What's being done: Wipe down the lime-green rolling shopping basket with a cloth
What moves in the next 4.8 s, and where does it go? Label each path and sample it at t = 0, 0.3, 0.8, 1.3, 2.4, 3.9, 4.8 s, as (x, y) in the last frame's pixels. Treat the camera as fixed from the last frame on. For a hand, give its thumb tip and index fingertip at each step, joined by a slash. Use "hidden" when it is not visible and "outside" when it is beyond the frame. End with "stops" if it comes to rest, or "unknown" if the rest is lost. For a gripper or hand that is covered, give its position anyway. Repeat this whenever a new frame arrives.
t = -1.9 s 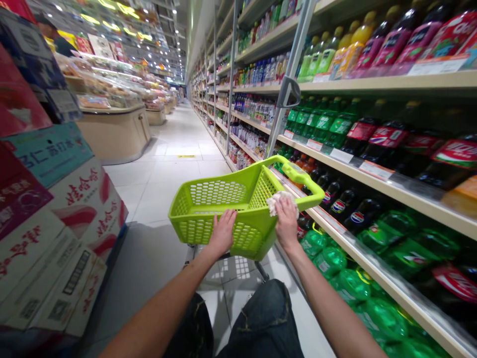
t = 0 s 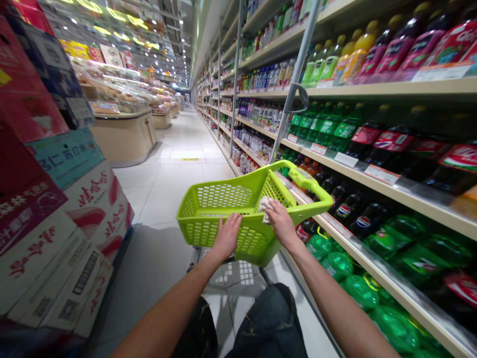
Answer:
crumpled whitish cloth: (266, 207) (288, 199) (305, 199) (295, 199) (300, 198) (247, 215) (203, 212)
left hand: (231, 237)/(242, 217) (233, 237)/(242, 217) (222, 235)/(229, 215) (221, 236)/(229, 214) (225, 238)/(233, 216) (241, 216)/(247, 211) (200, 215)/(204, 207)
right hand: (271, 215)/(263, 210) (290, 211)/(282, 203) (307, 206)/(301, 198) (296, 207)/(291, 199) (301, 208)/(296, 199) (258, 206)/(257, 196) (256, 211)/(251, 204)

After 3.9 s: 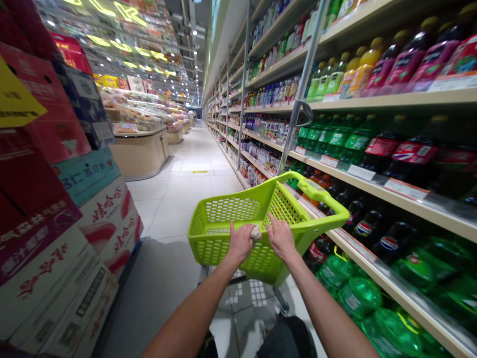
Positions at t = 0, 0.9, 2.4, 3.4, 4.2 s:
crumpled whitish cloth: (256, 234) (210, 230) (231, 237) (231, 256) (235, 247)
left hand: (249, 235)/(256, 229) (207, 232)/(210, 224) (229, 243)/(236, 235) (222, 263)/(232, 256) (232, 260)/(241, 253)
right hand: (267, 224)/(266, 213) (265, 230)/(260, 222) (261, 233)/(257, 228) (253, 244)/(250, 246) (265, 248)/(264, 233)

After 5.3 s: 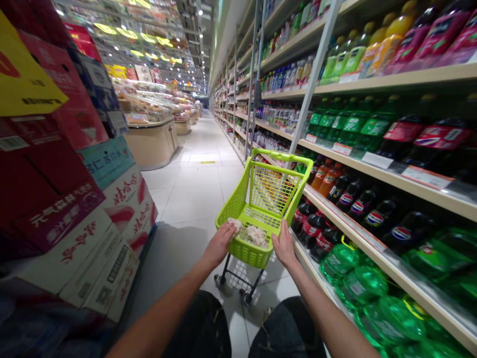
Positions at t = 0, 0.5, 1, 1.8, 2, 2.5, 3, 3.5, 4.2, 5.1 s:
lime-green rolling shopping basket: (261, 211) (258, 212) (253, 209) (250, 207) (252, 207) (252, 208) (254, 207) (257, 208) stops
crumpled whitish cloth: (234, 226) (232, 226) (228, 223) (265, 233) (243, 227) (249, 231) (243, 228) (253, 233) (238, 226) (274, 240)
left hand: (234, 237)/(240, 231) (233, 237)/(240, 231) (229, 236)/(237, 229) (263, 249)/(272, 242) (241, 239)/(248, 233) (241, 244)/(250, 243) (239, 239)/(248, 232) (247, 245)/(257, 239) (230, 236)/(240, 230) (270, 252)/(275, 246)
right hand: (273, 234)/(282, 219) (272, 234)/(279, 218) (270, 228)/(276, 214) (272, 225)/(275, 214) (274, 225)/(277, 213) (275, 225)/(279, 214) (278, 226)/(281, 215) (281, 234)/(284, 219) (283, 234)/(287, 219) (295, 237)/(292, 232)

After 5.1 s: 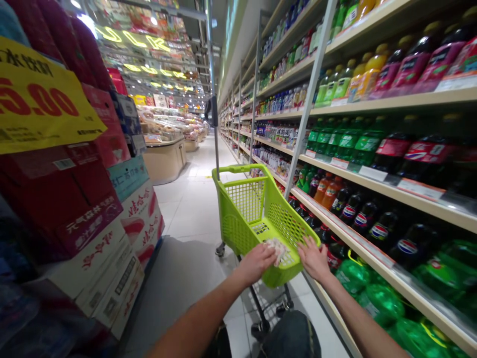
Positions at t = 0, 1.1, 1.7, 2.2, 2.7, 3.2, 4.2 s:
lime-green rolling shopping basket: (259, 221) (241, 229) (243, 230) (244, 231) (238, 228) (237, 224) (246, 227)
crumpled whitish cloth: (276, 251) (194, 200) (195, 207) (208, 211) (222, 214) (230, 216) (230, 219)
left hand: (272, 263)/(278, 257) (196, 213)/(205, 207) (202, 219)/(207, 211) (212, 221)/(217, 214) (220, 223)/(227, 217) (226, 226)/(235, 219) (233, 228)/(237, 223)
right hand: (298, 248)/(294, 244) (269, 244)/(266, 239) (270, 247)/(268, 240) (271, 245)/(269, 238) (273, 244)/(270, 237) (273, 242)/(268, 235) (275, 246)/(272, 239)

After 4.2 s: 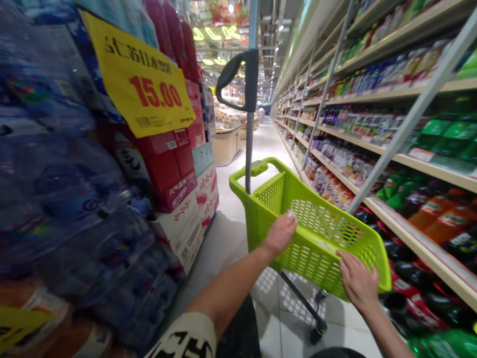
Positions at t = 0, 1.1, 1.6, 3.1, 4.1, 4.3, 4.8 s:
lime-green rolling shopping basket: (304, 229) (291, 213) (292, 211) (295, 223) (314, 231) stops
crumpled whitish cloth: (291, 216) (288, 220) (291, 225) (374, 272) (318, 236) (296, 149) (273, 172)
left hand: (293, 227)/(298, 222) (284, 225)/(282, 227) (283, 218)/(286, 211) (288, 225)/(292, 227) (249, 202)/(258, 195) (254, 203)/(264, 197) (252, 204)/(265, 196)
right hand: (341, 263)/(336, 253) (285, 228)/(287, 218) (288, 227)/(290, 214) (374, 282)/(371, 260) (326, 245)/(318, 223) (298, 160)/(292, 138) (273, 193)/(262, 184)

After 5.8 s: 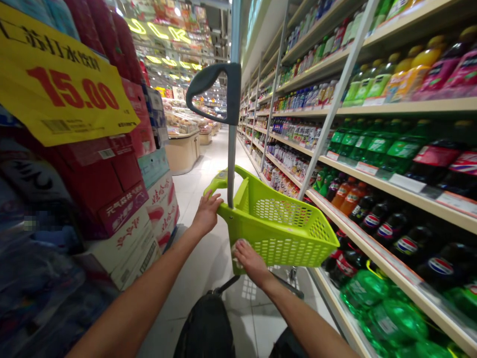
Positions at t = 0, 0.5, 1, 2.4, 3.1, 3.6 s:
crumpled whitish cloth: (238, 252) (250, 246) (268, 239) (304, 251) (321, 261) (317, 265)
left hand: (211, 210)/(223, 201) (235, 228)/(246, 216) (251, 231)/(259, 219) (276, 241)/(285, 228) (284, 248)/(293, 235) (273, 244)/(285, 231)
right hand: (239, 254)/(230, 247) (253, 250)/(245, 241) (273, 248)/(264, 237) (309, 264)/(302, 245) (325, 270)/(321, 250) (323, 274)/(320, 251)

